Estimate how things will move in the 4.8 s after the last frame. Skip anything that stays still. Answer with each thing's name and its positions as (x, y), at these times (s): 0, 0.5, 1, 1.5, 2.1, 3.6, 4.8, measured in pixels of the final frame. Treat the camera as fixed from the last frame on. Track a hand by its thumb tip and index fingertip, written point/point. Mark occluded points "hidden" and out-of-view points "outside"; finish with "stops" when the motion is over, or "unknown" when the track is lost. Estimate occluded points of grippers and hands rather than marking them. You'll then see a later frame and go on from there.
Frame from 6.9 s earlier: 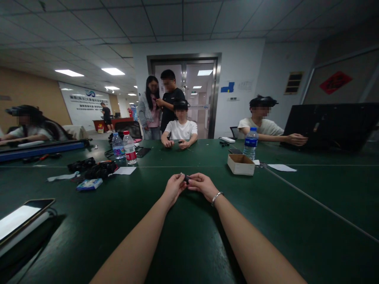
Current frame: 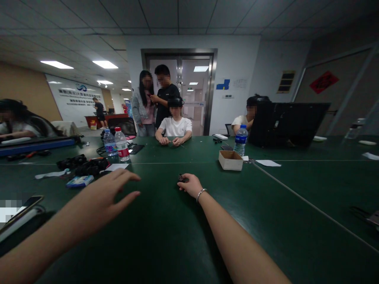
left hand: (136, 194)/(138, 181) (178, 178)/(181, 174) (177, 175)/(176, 174) (176, 173)/(175, 176) (178, 175)/(177, 174) (175, 171)/(173, 180) (179, 176)/(177, 176)
right hand: (178, 185)/(179, 180) (178, 181)/(178, 179) (180, 177)/(181, 172) (180, 176)/(181, 172) (182, 173)/(182, 172) (180, 177)/(181, 173) (181, 174)/(182, 174)

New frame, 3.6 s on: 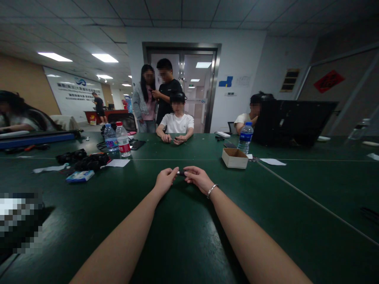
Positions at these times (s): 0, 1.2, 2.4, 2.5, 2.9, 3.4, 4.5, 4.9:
left hand: (178, 168)/(176, 177) (183, 173)/(180, 173) (183, 176)/(180, 172) (184, 176)/(180, 171) (182, 172)/(181, 170) (181, 171)/(179, 175) (184, 174)/(180, 169) (183, 174)/(179, 169)

